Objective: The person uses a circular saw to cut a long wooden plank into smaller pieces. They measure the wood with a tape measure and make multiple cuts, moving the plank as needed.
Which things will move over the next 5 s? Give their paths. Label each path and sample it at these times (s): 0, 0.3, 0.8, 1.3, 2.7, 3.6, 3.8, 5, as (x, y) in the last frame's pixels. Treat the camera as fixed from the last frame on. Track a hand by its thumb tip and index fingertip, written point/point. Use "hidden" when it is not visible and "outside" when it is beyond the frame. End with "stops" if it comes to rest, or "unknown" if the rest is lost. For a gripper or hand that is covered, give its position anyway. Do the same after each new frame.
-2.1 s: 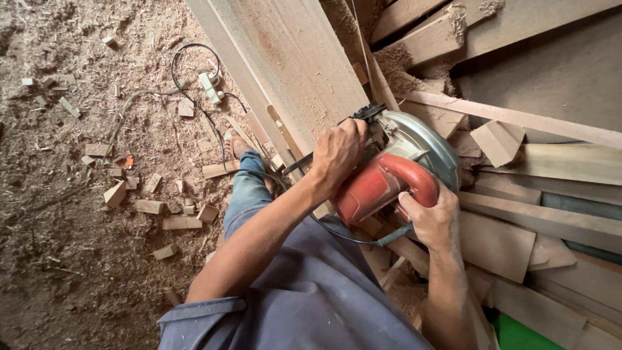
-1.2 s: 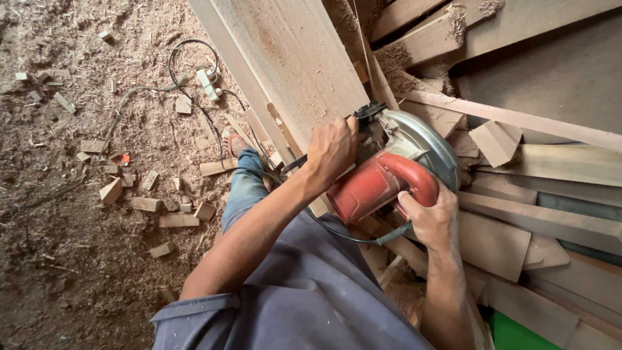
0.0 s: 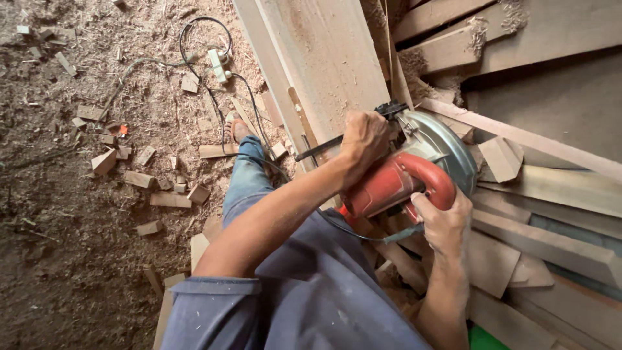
red and silver circular saw: (410, 169) (410, 169) (411, 169) (411, 168) (404, 152) (401, 129) (395, 122) (364, 77)
left hand: (380, 132)/(373, 139) (376, 132)/(368, 131) (330, 129)/(325, 123) (313, 155)/(309, 148) (303, 143)/(299, 130) (296, 124)/(294, 113) (292, 119)/(289, 106) (257, 71)/(258, 59)
right hand: (418, 197)/(421, 173) (417, 196)/(419, 173) (415, 190)/(422, 173) (417, 192)/(423, 178) (411, 174)/(416, 164) (408, 152)/(412, 144) (402, 146)/(408, 138) (373, 87)/(380, 77)

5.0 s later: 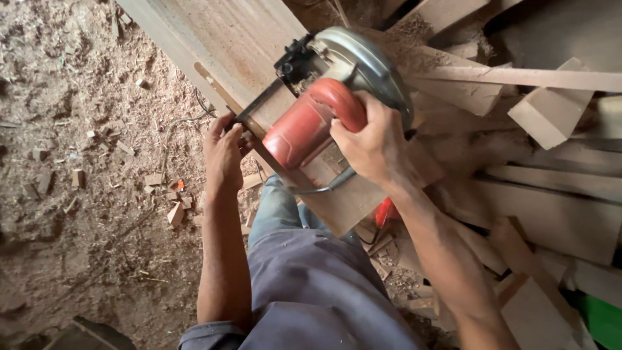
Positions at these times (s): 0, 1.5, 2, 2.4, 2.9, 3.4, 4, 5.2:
red and silver circular saw: (335, 99) (336, 101) (350, 102) (347, 88) (343, 74) (312, 45) (273, 16) outside
left hand: (239, 126)/(239, 113) (299, 59)/(284, 72) (299, 50)/(286, 68) (252, 76)/(256, 84) (322, 175)/(294, 165) (324, 174)/(302, 161) (321, 172)/(298, 161) (323, 175)/(263, 145)
right hand: (335, 119)/(341, 104) (325, 109)/(336, 93) (329, 109)/(335, 95) (332, 106)/(339, 98) (329, 97)/(333, 83) (302, 61)/(306, 43) (259, 19)/(269, 8) outside

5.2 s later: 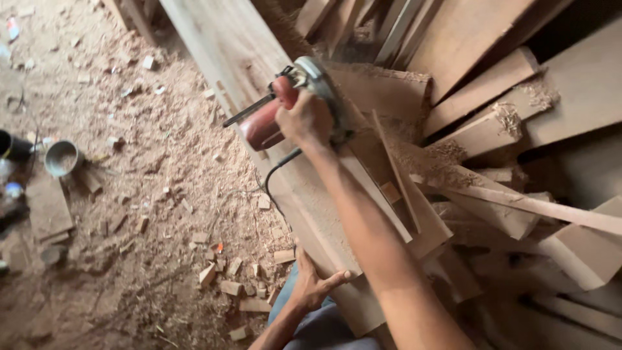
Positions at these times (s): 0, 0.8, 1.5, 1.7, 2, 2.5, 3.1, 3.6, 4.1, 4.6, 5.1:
red and silver circular saw: (290, 105) (270, 79) (256, 54) (255, 59) (251, 57) (250, 61) (265, 70) stops
left hand: (349, 276)/(302, 236) (347, 275)/(298, 239) (336, 271)/(299, 238) (329, 269)/(299, 238) (309, 269)/(295, 240) (266, 261)/(267, 246) (262, 292)/(267, 279) outside outside outside outside/(381, 328)
right hand: (286, 103)/(295, 101) (264, 75)/(273, 73) (246, 51)/(258, 30) (242, 46)/(251, 29) (234, 40)/(235, 17) (233, 47)/(230, 14) (259, 69)/(239, 42) outside outside outside outside

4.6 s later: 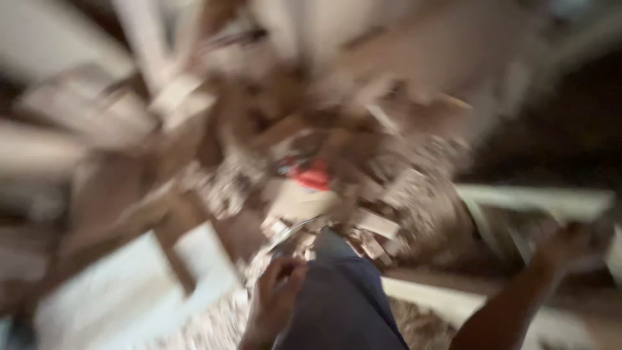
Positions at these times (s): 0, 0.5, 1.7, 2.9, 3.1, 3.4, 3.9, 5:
steel try square with orange handle: (482, 193) (306, 156) outside outside outside outside outside outside
left hand: (302, 271)/(302, 265) (177, 309)/(171, 294) outside outside outside outside outside (284, 285)/(272, 265)
right hand: (621, 224)/(600, 225) (328, 83)/(329, 85) (28, 311)/(27, 304) (30, 304)/(30, 300) (32, 303)/(33, 298) (45, 296)/(48, 270) outside/(120, 344) outside

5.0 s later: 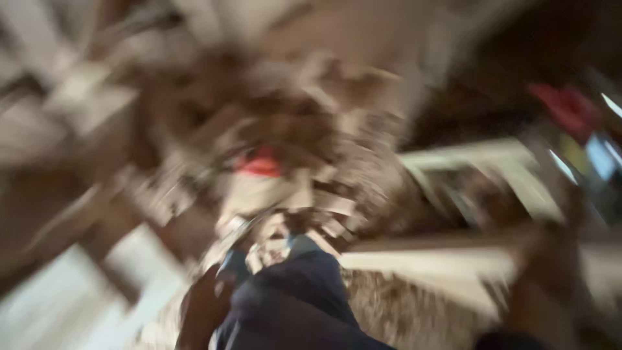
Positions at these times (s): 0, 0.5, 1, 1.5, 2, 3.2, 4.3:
left hand: (231, 278)/(217, 261) (220, 294)/(209, 290) outside outside outside outside outside
right hand: (578, 169)/(573, 174) (162, 235)/(151, 233) outside outside outside outside outside

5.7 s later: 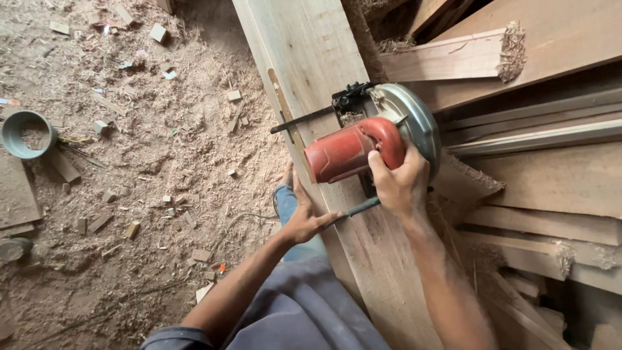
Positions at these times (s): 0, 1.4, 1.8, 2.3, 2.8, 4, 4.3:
red and silver circular saw: (375, 136) (327, 62) (314, 51) (320, 52) (321, 45) (332, 29) (322, 39)
left hand: (340, 215)/(291, 168) (328, 220)/(310, 186) (307, 206)/(284, 175) (326, 195)/(297, 176) (337, 223)/(298, 191) (336, 168)/(315, 151) (329, 180)/(309, 160)
right hand: (375, 151)/(382, 137) (322, 61)/(327, 56) (308, 51)/(315, 48) (311, 43)/(325, 34) (311, 40)/(321, 38) (322, 24)/(332, 24) (317, 35)/(326, 34)

